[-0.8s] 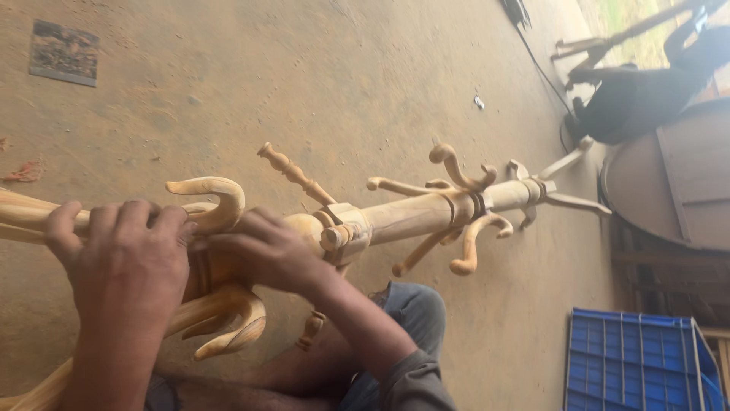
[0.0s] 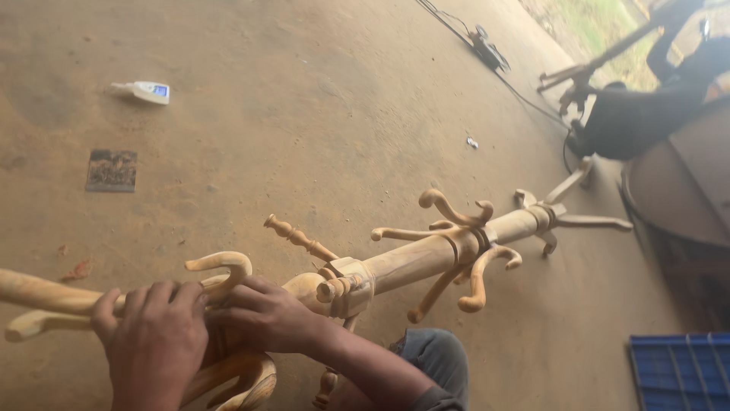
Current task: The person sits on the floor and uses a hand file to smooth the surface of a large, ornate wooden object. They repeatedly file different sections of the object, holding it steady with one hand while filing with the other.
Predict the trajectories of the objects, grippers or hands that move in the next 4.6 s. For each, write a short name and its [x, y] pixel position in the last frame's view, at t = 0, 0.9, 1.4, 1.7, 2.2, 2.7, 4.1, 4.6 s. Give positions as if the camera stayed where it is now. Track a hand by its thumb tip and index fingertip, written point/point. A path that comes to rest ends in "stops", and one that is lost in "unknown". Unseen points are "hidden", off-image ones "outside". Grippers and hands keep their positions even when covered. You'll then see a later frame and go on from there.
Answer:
small folded sandpaper piece: hidden [218, 312] [243, 302] [241, 304] [229, 303] [221, 307] hidden [246, 309]
left hand: [197, 299]/[192, 296] [200, 301]/[195, 297] [198, 301]/[195, 293] [200, 297]/[196, 289] [203, 292]/[199, 287] [211, 290]/[203, 284] [171, 307]/[165, 303] [187, 296]/[176, 292]
right hand: [235, 329]/[217, 316] [237, 335]/[221, 313] [247, 321]/[239, 306] [244, 319]/[221, 307] [256, 313]/[247, 301] [240, 321]/[229, 302] [223, 339]/[206, 324] [268, 318]/[244, 309]

